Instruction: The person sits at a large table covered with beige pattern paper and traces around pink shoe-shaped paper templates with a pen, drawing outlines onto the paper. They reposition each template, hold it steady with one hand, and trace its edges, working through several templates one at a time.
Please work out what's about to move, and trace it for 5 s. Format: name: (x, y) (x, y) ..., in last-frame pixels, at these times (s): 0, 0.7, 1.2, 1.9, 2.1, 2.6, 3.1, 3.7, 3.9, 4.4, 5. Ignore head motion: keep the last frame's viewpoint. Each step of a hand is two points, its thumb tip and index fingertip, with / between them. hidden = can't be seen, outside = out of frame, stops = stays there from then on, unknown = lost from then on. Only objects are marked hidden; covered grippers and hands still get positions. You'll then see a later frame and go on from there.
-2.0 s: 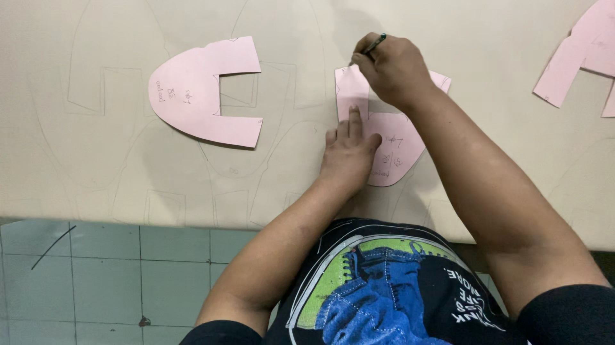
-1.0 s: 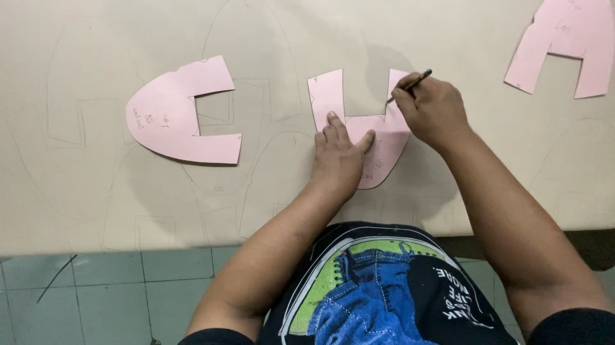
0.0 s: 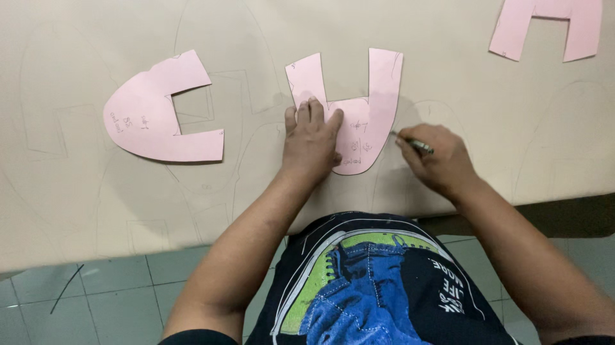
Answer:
dark green pencil: (414, 143) (326, 147) (388, 129) (478, 41) (462, 36) (445, 40) (444, 42) stops
pink shoe template with red print on one side: (352, 126) (348, 123) (349, 130) (399, 10) (396, 8) (391, 3) stops
left hand: (335, 155)/(338, 114) (312, 126)/(317, 116) (313, 117)/(303, 104) (339, 94)/(331, 56) (336, 93)/(333, 68) (332, 86)/(328, 63) (321, 89)/(320, 64) (335, 86)/(326, 63) stops
right hand: (398, 142)/(401, 136) (317, 151)/(318, 145) (392, 145)/(386, 129) (444, 56)/(448, 53) (436, 49)/(446, 39) (424, 51)/(438, 25) stops

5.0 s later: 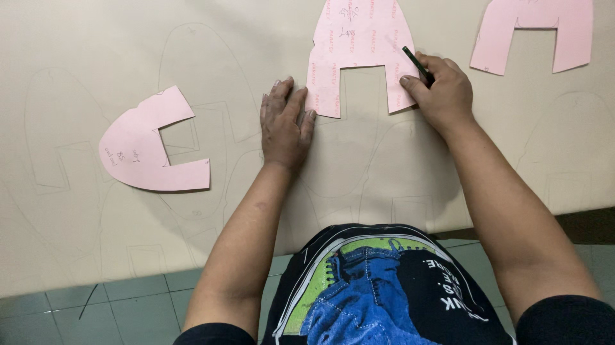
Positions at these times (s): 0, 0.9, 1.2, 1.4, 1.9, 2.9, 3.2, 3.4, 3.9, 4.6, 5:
left hand: (311, 112)/(303, 90) (312, 110)/(293, 86) (313, 112)/(304, 95) (313, 113)/(305, 96) (315, 112)/(307, 95) (315, 113)/(307, 94) (314, 113)/(310, 91) (316, 110)/(313, 86) (337, 104)/(334, 81) (327, 109)/(321, 81) (326, 110)/(320, 83)
right hand: (398, 76)/(415, 48) (399, 80)/(415, 65) (399, 77)/(413, 55) (401, 77)/(412, 49) (402, 74)/(413, 47) (403, 75)/(414, 48) (401, 74)/(414, 49) (399, 74)/(413, 51) (402, 75)/(413, 51) (403, 76)/(413, 56) (404, 77)/(413, 57)

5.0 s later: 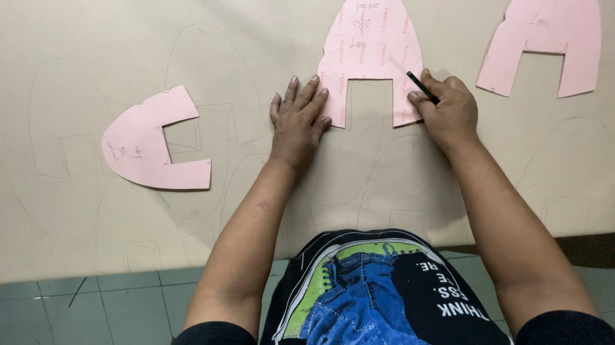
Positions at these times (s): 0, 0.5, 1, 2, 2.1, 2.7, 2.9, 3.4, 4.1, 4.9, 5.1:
dark green pencil: (424, 88) (414, 86) (330, 73) outside outside (473, 115) (471, 117) (433, 120) (376, 84) (348, 126) (374, 121)
left hand: (330, 119)/(326, 92) (394, 125)/(369, 81) (401, 129)/(372, 79) (403, 130)/(390, 67) (403, 130)/(388, 68) (399, 125)/(389, 67) (374, 113)/(385, 67) (345, 90)/(366, 66) (337, 78)/(352, 64) (322, 81)/(351, 64) (342, 92)/(353, 63)
right hand: (409, 92)/(419, 73) (406, 93)/(420, 81) (321, 81)/(324, 79) outside outside (455, 114)/(459, 114) (453, 114)/(455, 116) (416, 118)/(419, 119) (364, 86)/(366, 80) (337, 129)/(336, 121) (356, 128)/(354, 129)

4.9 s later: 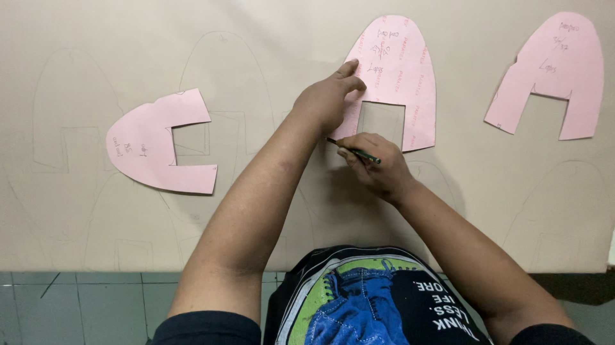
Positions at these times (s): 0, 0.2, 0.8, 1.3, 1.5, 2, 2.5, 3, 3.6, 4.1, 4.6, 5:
dark green pencil: (355, 151) (380, 149) (413, 212) (376, 245) (373, 246) (386, 241) (456, 130) (442, 18) (460, 45) (572, 120) outside outside
pink shoe template with red print on one side: (389, 67) (389, 66) (372, 70) (285, 85) (281, 86) (283, 83) (292, 66) (287, 63) (290, 63) (292, 65) (402, 115) (518, 172)
plain pink shoe template: (556, 63) (556, 63) (556, 63) (556, 63) (556, 63) (556, 63) (556, 63) (556, 63) (556, 63) outside outside outside
left hand: (331, 103)/(361, 89) (349, 115)/(362, 89) (344, 131)/(307, 94) (281, 142)/(230, 115) (279, 142)/(233, 114) (279, 142)/(239, 114) (285, 137)/(264, 110) (282, 136)/(261, 109) (282, 135)/(262, 109) (281, 135)/(251, 105) (347, 160)/(357, 157) (443, 164)/(452, 127)
right hand: (344, 154)/(344, 146) (361, 153)/(359, 153) (401, 209)/(384, 218) (354, 236)/(349, 228) (349, 235)/(346, 228) (361, 229)/(356, 223) (421, 117)/(421, 109) (407, 1)/outside (459, 62)/(453, 48) (564, 125)/(577, 103) (594, 153)/(564, 157) (568, 172)/(569, 169)

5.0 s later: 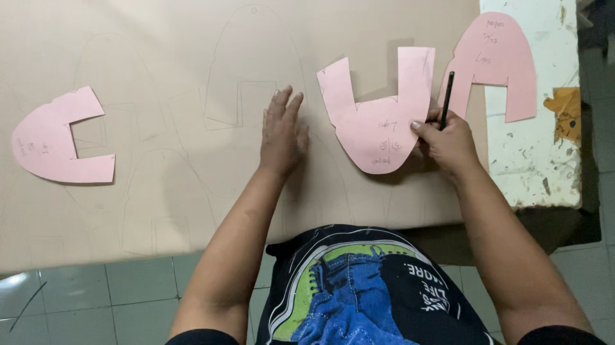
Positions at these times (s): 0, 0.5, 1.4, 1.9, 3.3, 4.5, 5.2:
dark green pencil: (446, 102) (405, 118) (421, 83) (417, 82) (409, 78) (321, 59) (345, 51)
pink shoe template with red print on one side: (378, 130) (367, 141) (369, 142) (368, 140) (371, 138) (374, 136) (375, 135)
left hand: (306, 128)/(304, 94) (327, 142)/(314, 107) (319, 134)/(317, 105) (325, 141)/(314, 107) (350, 157)/(350, 138) (358, 143)/(360, 135) (356, 145)/(361, 136)
right hand: (412, 123)/(416, 121) (399, 140)/(407, 142) (417, 109)/(422, 69) (415, 107)/(422, 66) (405, 97)/(413, 85) (303, 69)/(307, 67) (326, 59)/(329, 57)

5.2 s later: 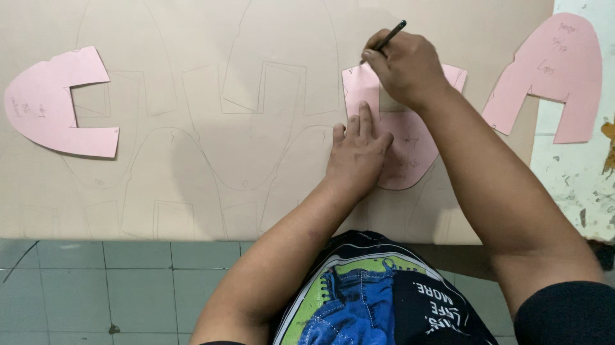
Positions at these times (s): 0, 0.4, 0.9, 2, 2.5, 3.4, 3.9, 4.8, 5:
dark green pencil: (384, 41) (412, 55) (457, 84) (477, 151) (395, 200) (498, 105) (562, 116) (516, 45) (517, 44)
pink shoe template with red print on one side: (401, 142) (400, 143) (402, 143) (402, 142) (401, 144) (393, 142) (523, 42) (460, 13) (459, 13)
plain pink shoe template: (554, 65) (554, 65) (554, 65) (554, 65) (554, 65) (588, 50) (612, 38) stops
left hand: (377, 151)/(384, 140) (378, 152)/(382, 142) (384, 147)/(402, 125) (380, 142)/(404, 122) (364, 136)/(370, 125) (346, 113)/(346, 68) (396, 102)/(388, 91) (387, 91)/(388, 61) (387, 91)/(387, 61)
right hand: (360, 48)/(363, 47) (388, 63)/(388, 64) (436, 91)/(439, 91) (456, 144)/(456, 143) (381, 195)/(385, 191) (494, 115)/(501, 91) (549, 97)/(519, 116) (484, 66)/(508, 57) (484, 66)/(509, 58)

